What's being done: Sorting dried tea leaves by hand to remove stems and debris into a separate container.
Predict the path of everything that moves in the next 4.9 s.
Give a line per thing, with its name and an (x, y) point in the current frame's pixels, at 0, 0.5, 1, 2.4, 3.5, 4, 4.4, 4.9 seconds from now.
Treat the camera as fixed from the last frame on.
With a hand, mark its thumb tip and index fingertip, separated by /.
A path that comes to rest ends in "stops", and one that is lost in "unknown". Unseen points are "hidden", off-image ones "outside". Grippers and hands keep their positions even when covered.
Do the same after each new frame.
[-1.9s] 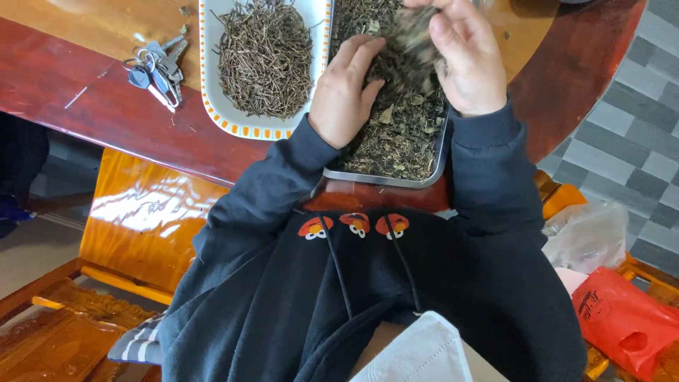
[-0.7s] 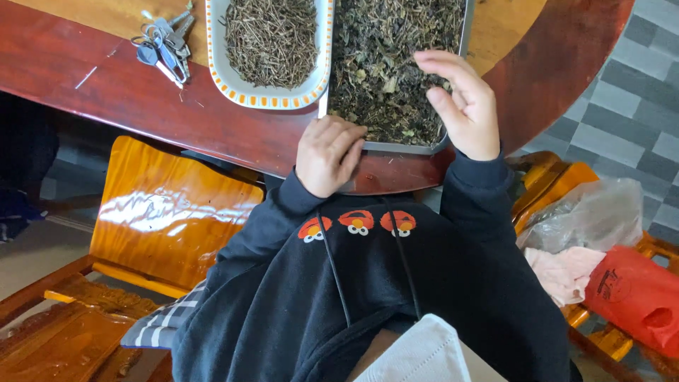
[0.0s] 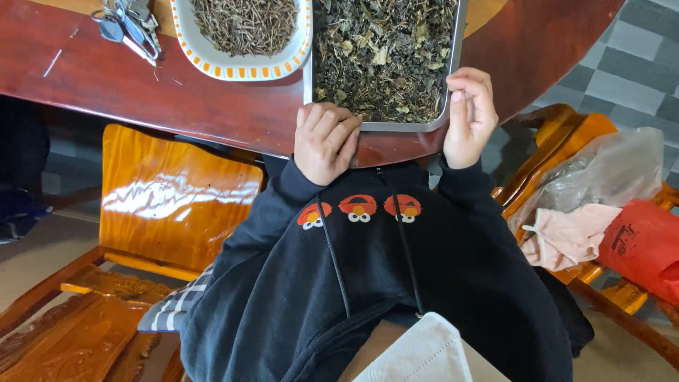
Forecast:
left hand: (358, 125)/(359, 118) (366, 111)/(363, 100) (381, 92)/(379, 91) (363, 113)/(374, 104) (365, 113)/(375, 105) (364, 117)/(374, 102) (357, 112)/(361, 113) (356, 114)/(358, 114)
right hand: (460, 89)/(448, 86) (468, 92)/(462, 84) (466, 91)/(457, 84) (423, 75)/(424, 75) (425, 90)/(433, 104) (377, 105)/(379, 103) (395, 96)/(395, 97) (392, 92)/(396, 100)

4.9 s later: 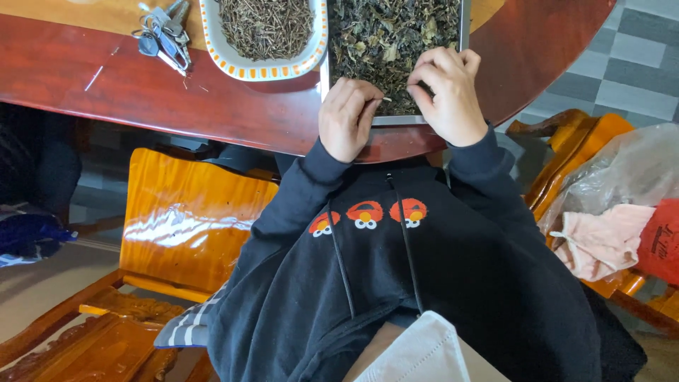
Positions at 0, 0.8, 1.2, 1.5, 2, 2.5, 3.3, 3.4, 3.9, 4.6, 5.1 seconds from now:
left hand: (377, 96)/(379, 97) (375, 94)/(378, 95) (374, 94)/(376, 96) (380, 98)/(381, 98) (379, 97)/(379, 98) (382, 98)/(381, 98) (271, 32)/(262, 15) (281, 46)/(282, 37) (375, 106)/(382, 98) (379, 104)/(379, 104) (369, 106)/(371, 112)
right hand: (408, 83)/(413, 89) (409, 80)/(409, 89) (405, 85)/(407, 93) (394, 90)/(396, 96) (392, 94)/(394, 98) (387, 97)/(391, 101) (345, 43)/(350, 46) (362, 65)/(367, 67) (396, 90)/(399, 93) (394, 92)/(395, 97) (400, 88)/(400, 86)

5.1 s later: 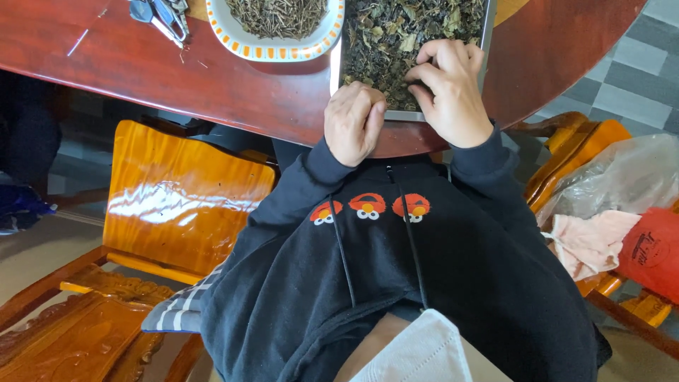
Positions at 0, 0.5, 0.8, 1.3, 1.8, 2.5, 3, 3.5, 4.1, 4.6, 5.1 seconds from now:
left hand: (380, 100)/(381, 107) (381, 98)/(385, 98) (381, 92)/(392, 91) (400, 83)/(409, 81) (395, 78)/(400, 80) (426, 84)/(427, 78) (412, 60)/(413, 67) (410, 93)/(413, 88) (407, 98)/(409, 95) outside outside
right hand: (410, 81)/(412, 78) (421, 76)/(418, 83) (416, 80)/(415, 87) (431, 74)/(427, 76) (438, 66)/(434, 67) (494, 56)/(485, 54) (469, 77)/(475, 68) (444, 89)/(453, 95) (422, 11)/outside outside outside

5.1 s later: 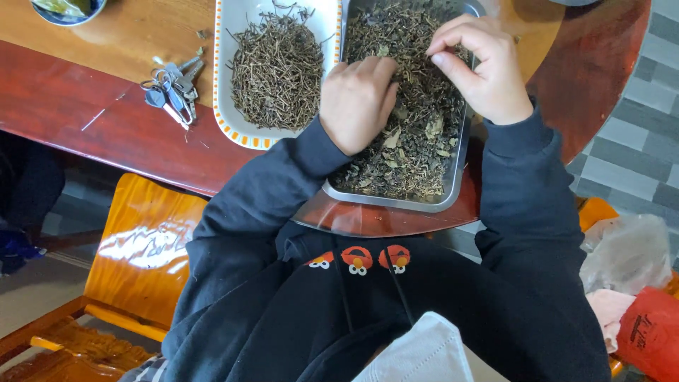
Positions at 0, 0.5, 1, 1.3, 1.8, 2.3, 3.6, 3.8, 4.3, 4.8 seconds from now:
left hand: (390, 76)/(388, 76) (382, 79)/(394, 77) (384, 94)/(387, 91) (393, 101)/(388, 88) (385, 83)/(385, 84) (412, 102)/(395, 91) (393, 76)/(399, 65) (394, 90)/(399, 85) (401, 117)/(392, 102) (395, 102)/(393, 98)
right hand: (431, 48)/(432, 55) (417, 87)/(412, 86) (427, 71)/(431, 73) (434, 69)/(423, 69) (454, 58)/(452, 57) (449, 59)/(441, 62) (410, 113)/(410, 105) (408, 115)/(413, 111) (426, 96)/(430, 92) (430, 73)/(429, 75)

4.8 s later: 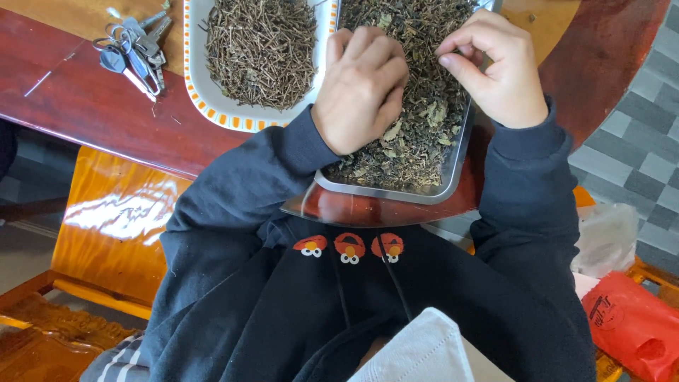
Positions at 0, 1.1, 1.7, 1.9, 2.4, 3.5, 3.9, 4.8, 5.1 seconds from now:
left hand: (398, 86)/(397, 81) (395, 75)/(386, 70) (388, 67)/(388, 69) (387, 56)/(388, 61) (379, 54)/(387, 46) (410, 82)/(398, 85) (403, 66)/(400, 68) (433, 151)/(415, 155) (437, 153)/(419, 156)
right hand: (439, 53)/(438, 55) (442, 57)/(444, 56) (453, 55)/(451, 49) (425, 76)/(426, 77) (408, 99)/(413, 101) (427, 87)/(418, 88) (412, 130)/(411, 116) (439, 60)/(442, 57) (452, 41)/(449, 43)

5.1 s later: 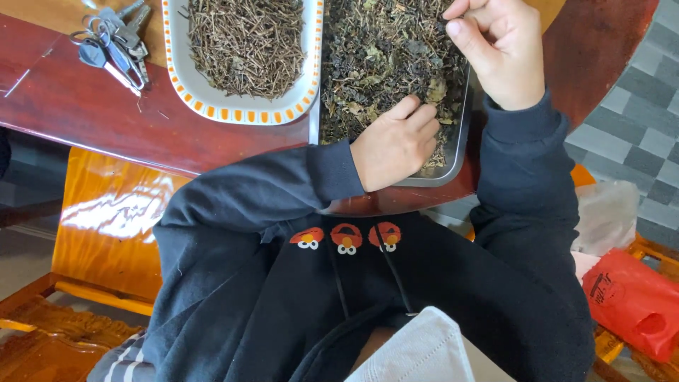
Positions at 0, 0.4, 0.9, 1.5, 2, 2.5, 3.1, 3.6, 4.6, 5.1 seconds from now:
left hand: (437, 137)/(419, 141) (417, 129)/(422, 131) (394, 43)/(389, 39) (377, 28)/(384, 21) (363, 29)/(373, 18) (386, 34)/(400, 35) (393, 41)/(386, 39) (374, 38)/(382, 37) (388, 23)/(390, 42) (383, 15)/(382, 39)
right hand: (450, 16)/(447, 19) (428, 46)/(440, 39) (435, 49)/(441, 51) (440, 18)/(442, 12) (435, 32)/(439, 34) outside (469, 3)/(463, 12) (405, 37)/(405, 33) (458, 29)/(459, 10) (422, 33)/(424, 29)

